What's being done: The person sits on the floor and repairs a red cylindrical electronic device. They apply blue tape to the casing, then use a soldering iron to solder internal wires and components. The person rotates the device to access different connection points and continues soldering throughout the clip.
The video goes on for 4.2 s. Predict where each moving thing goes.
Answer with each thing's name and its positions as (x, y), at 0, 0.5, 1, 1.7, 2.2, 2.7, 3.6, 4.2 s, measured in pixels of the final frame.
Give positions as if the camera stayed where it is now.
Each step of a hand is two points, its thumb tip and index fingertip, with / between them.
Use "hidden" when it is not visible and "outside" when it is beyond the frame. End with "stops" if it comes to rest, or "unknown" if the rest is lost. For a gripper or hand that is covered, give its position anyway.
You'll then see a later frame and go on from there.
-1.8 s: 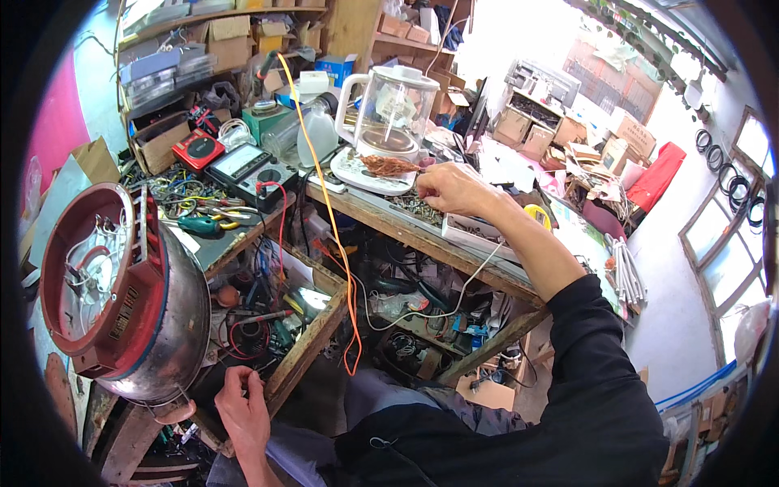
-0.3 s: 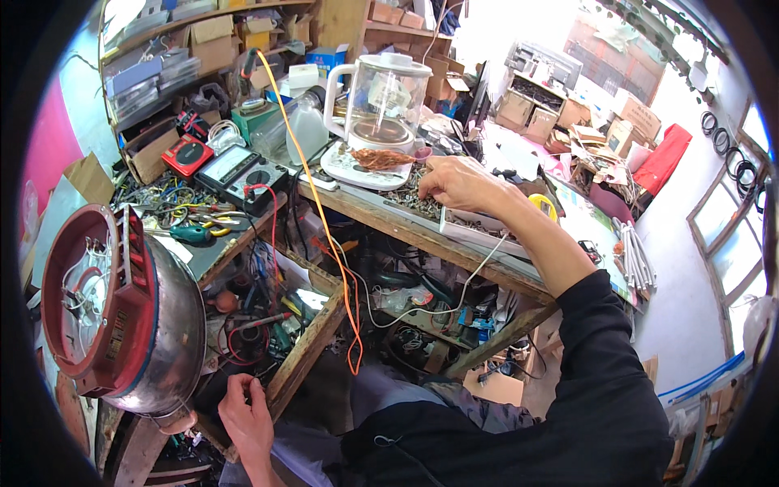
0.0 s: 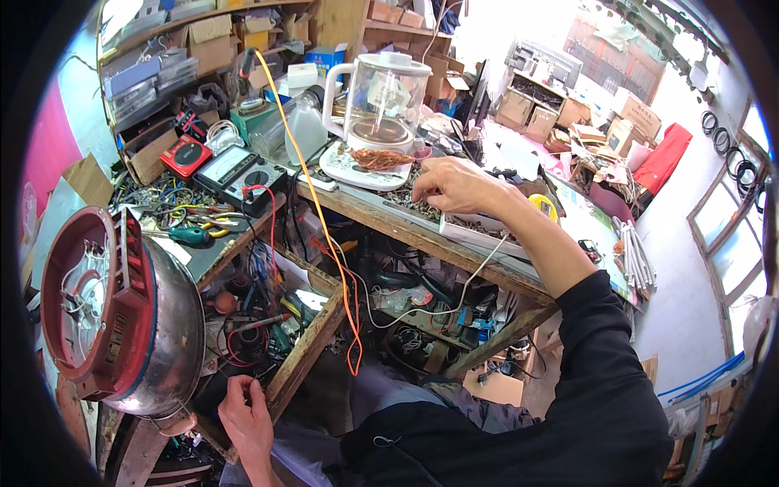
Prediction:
right hand: (432, 200)/(421, 200) (433, 199)/(425, 200) (425, 200)/(418, 196) (426, 200)/(422, 196) (424, 198)/(415, 194) (423, 197)/(412, 193) (420, 200)/(416, 197) (418, 201)/(405, 196)

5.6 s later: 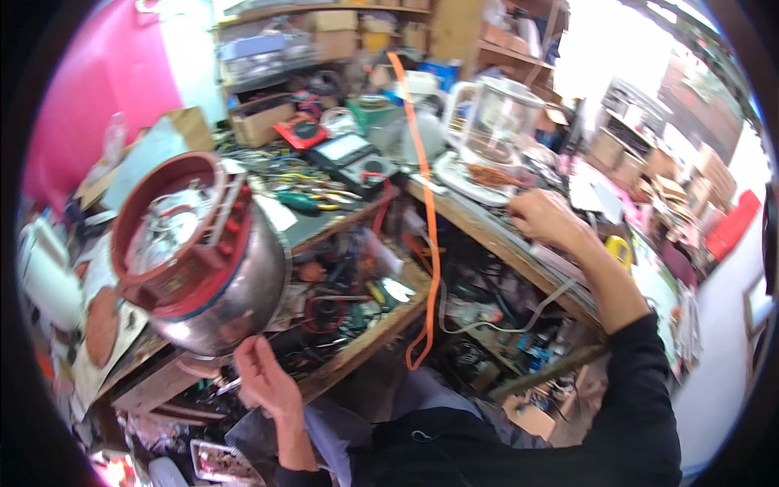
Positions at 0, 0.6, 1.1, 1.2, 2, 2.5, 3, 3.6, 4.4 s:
green-handled screwdriver: (293, 201) (293, 201) (271, 199) (271, 190) (241, 207) stops
yellow-handled pliers: (329, 198) (329, 198) (329, 198) (329, 198) (329, 198) (329, 198) (329, 198) (311, 199) (296, 206)
left hand: (258, 343)/(256, 337) (234, 350)/(237, 347) (250, 348)/(250, 343) stops
right hand: (517, 219)/(516, 215) (412, 226)/(415, 216) (298, 211)/(297, 200) (299, 198)/(299, 189) (289, 191)/(281, 193) (296, 184)/(292, 184) (286, 187)/(278, 189) (304, 180)/(298, 182) (304, 185)/(285, 186)

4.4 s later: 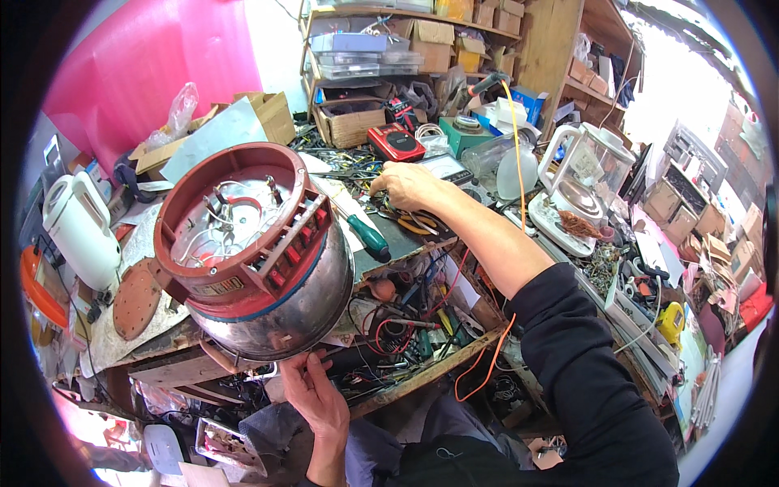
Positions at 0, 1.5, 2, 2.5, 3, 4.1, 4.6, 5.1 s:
right hand: (393, 197)/(372, 194) (390, 201)/(380, 196) (407, 173)/(394, 171) (408, 190)/(390, 192) (395, 187)/(371, 178) (383, 177)/(373, 174) (398, 176)/(382, 176) (370, 180)/(349, 180)

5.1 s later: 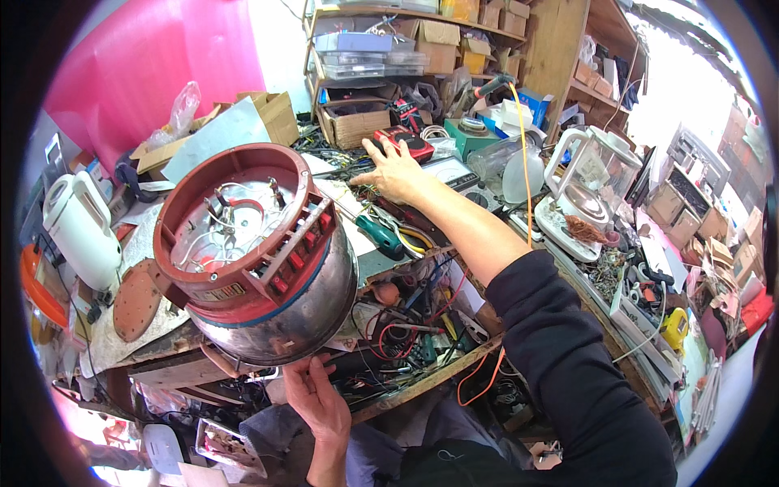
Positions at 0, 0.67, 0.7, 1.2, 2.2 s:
right hand: (375, 182)/(354, 182) (385, 183)/(377, 187) (386, 183)/(378, 188) (387, 188)/(381, 192) (388, 191)/(376, 197)

